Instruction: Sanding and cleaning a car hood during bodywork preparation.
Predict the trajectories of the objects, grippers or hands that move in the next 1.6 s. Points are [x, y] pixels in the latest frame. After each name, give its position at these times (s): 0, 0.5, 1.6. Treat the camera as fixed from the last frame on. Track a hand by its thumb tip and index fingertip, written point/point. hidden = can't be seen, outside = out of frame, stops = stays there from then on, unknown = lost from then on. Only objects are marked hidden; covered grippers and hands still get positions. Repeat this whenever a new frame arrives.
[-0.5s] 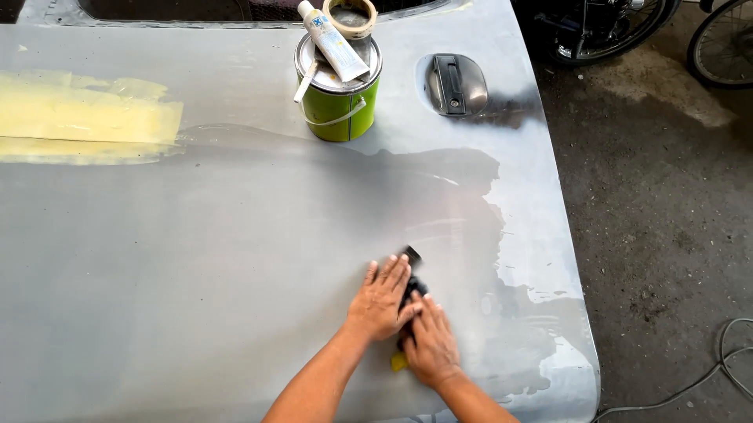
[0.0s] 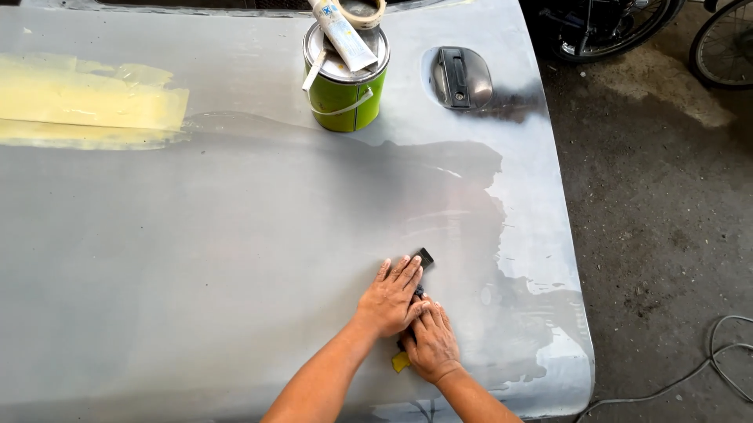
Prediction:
black sanding block: [418, 264] [386, 266] [452, 223]
black and yellow rag: [408, 334] [366, 352] [242, 292]
left hand: [423, 292]/[407, 250] [404, 303]/[384, 264] [261, 331]/[245, 290]
right hand: [406, 334]/[409, 305] [366, 353]/[364, 323] [417, 249]/[439, 224]

